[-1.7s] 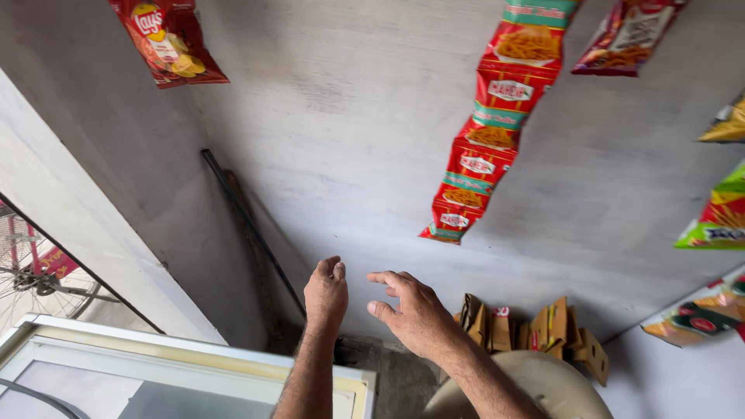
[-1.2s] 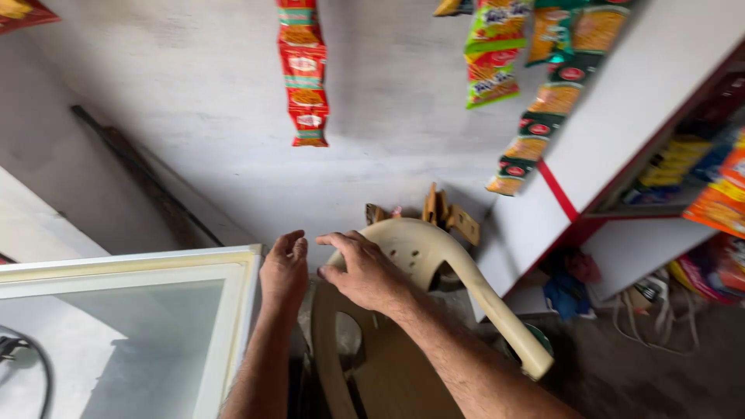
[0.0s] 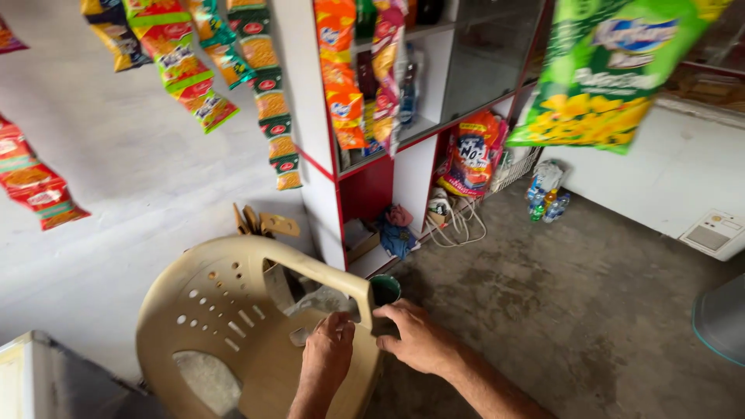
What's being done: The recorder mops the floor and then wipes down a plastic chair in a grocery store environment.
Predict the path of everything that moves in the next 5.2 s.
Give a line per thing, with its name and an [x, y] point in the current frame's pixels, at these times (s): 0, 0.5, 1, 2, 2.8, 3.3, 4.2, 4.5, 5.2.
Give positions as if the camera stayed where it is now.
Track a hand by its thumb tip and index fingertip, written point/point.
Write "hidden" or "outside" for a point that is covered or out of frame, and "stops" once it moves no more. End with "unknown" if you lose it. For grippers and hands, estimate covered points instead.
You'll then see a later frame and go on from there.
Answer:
left hand: [349, 322]/[348, 317] [495, 297]/[488, 289] [593, 273]/[586, 261] [497, 212]/[487, 209] outside unknown
right hand: [379, 341]/[379, 312] [541, 311]/[535, 284] [650, 277]/[645, 250] [522, 212]/[503, 200] outside unknown

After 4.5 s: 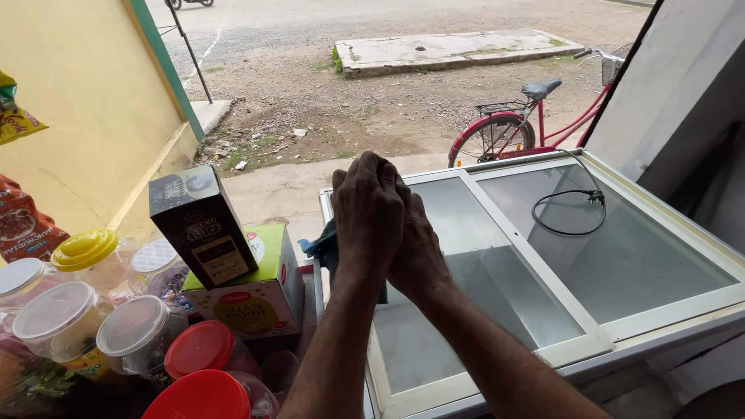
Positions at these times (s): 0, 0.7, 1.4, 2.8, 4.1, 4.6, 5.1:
blue cleaning cloth: [329, 247] outside outside outside outside outside outside
left hand: [387, 167]/[388, 178] outside outside outside outside outside outside
right hand: [365, 233]/[379, 181] outside outside outside outside outside outside

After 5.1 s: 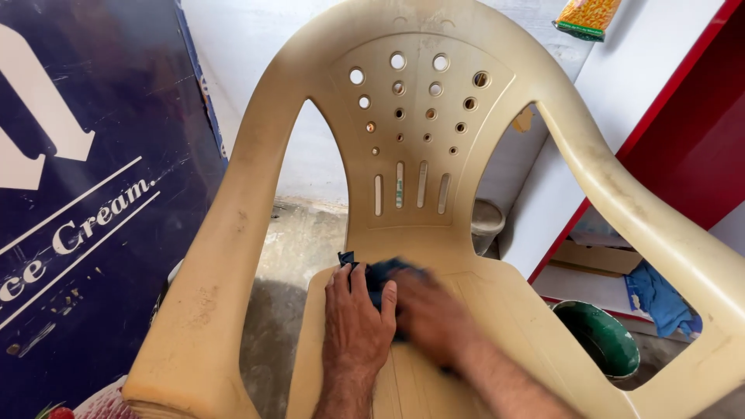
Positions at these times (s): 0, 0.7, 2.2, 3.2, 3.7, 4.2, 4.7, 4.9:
blue cleaning cloth: [390, 291] [379, 272] [412, 138] [426, 54] [417, 41] [399, 36] [395, 36] [395, 40]
left hand: [390, 281]/[360, 265] [376, 273]/[354, 256] [380, 178]/[380, 157] [360, 86]/outside [369, 88]/outside [371, 81]/outside [356, 74]/[341, 0] [355, 70]/outside
right hand: [402, 314]/[398, 276] [394, 297]/[381, 273] [427, 149]/[409, 125] [441, 38]/[433, 2] [433, 12]/outside [388, 20]/outside [380, 28]/outside [378, 29]/outside

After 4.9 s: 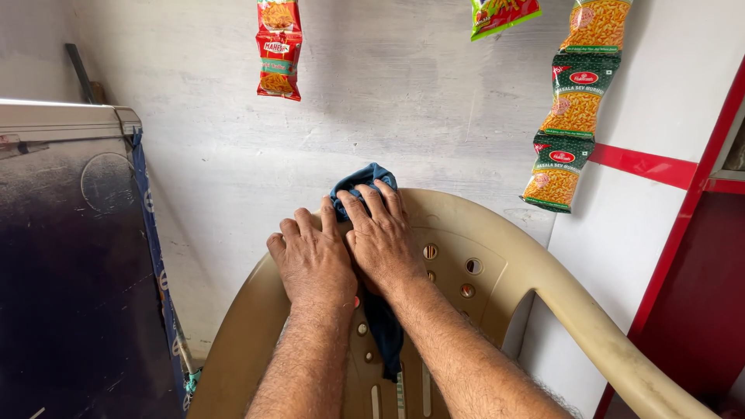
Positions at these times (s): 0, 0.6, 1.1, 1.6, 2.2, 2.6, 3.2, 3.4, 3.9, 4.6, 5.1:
blue cleaning cloth: [372, 239] [397, 234] [377, 232] [388, 238] [410, 240] [426, 219] [448, 224] [509, 282] [487, 233] [526, 268] [595, 361]
left hand: [331, 269]/[323, 199] [361, 285]/[325, 203] [346, 273]/[332, 199] [345, 257]/[340, 196] [378, 272]/[340, 194] [398, 227]/[400, 162] [411, 248]/[399, 182] [402, 226]/[398, 174] [405, 229]/[399, 176] [478, 258]/[485, 211] [545, 301]/[567, 267]
right hand: [355, 229]/[343, 191] [403, 212]/[393, 182] [367, 229]/[351, 196] [391, 216]/[368, 191] [411, 197]/[412, 169] [436, 191]/[426, 163] [455, 220]/[448, 170] [526, 260]/[543, 220] [478, 204]/[475, 177] [529, 238]/[531, 207] [569, 285]/[585, 252]

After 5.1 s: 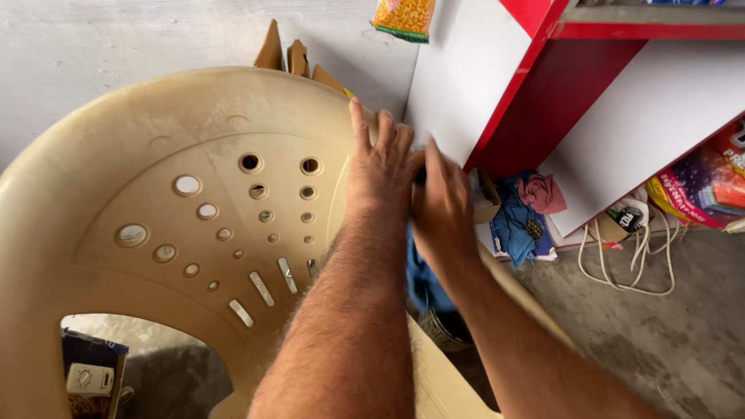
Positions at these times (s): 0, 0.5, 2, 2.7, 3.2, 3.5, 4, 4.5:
blue cleaning cloth: [424, 262] [467, 299] [430, 259] [130, 157] outside outside outside outside
left hand: [395, 192]/[421, 148] [391, 204]/[408, 148] [387, 207]/[410, 145] [49, 113]/[32, 123] outside outside outside outside
right hand: [413, 184]/[436, 139] [456, 285]/[470, 237] [435, 208]/[444, 185] [45, 166]/[87, 79] outside outside outside outside

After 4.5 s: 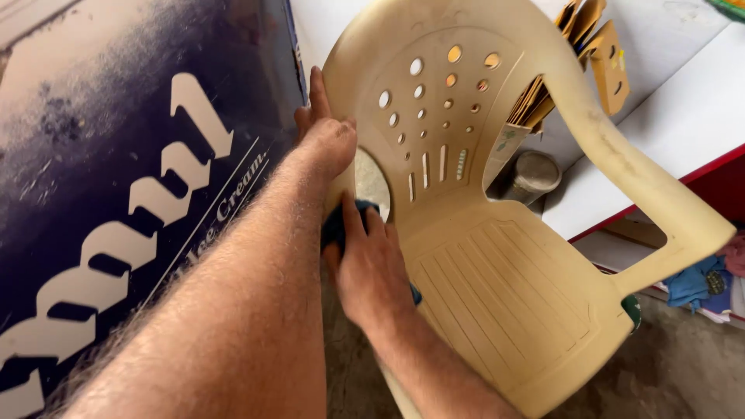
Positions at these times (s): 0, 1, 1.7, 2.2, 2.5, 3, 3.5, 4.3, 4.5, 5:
blue cleaning cloth: [353, 233] [399, 359] [382, 319] [397, 360] [379, 264] [407, 367] [426, 318] [444, 271] [407, 270] [409, 277]
left hand: [348, 117]/[314, 67] [346, 186]/[309, 121] [351, 188]/[316, 118] [351, 192]/[319, 119] [347, 192]/[313, 122] [361, 267]/[338, 191] [410, 313]/[410, 308] [401, 329]/[390, 293] [394, 324]/[383, 286] [391, 312]/[387, 283]
right hand: [332, 251]/[353, 192] [383, 402]/[386, 339] [369, 327]/[379, 277] [377, 391]/[392, 331] [330, 287]/[347, 229] [409, 386]/[410, 356] [407, 366]/[418, 328] [431, 286]/[430, 257] [411, 298]/[390, 275] [405, 311]/[393, 279]

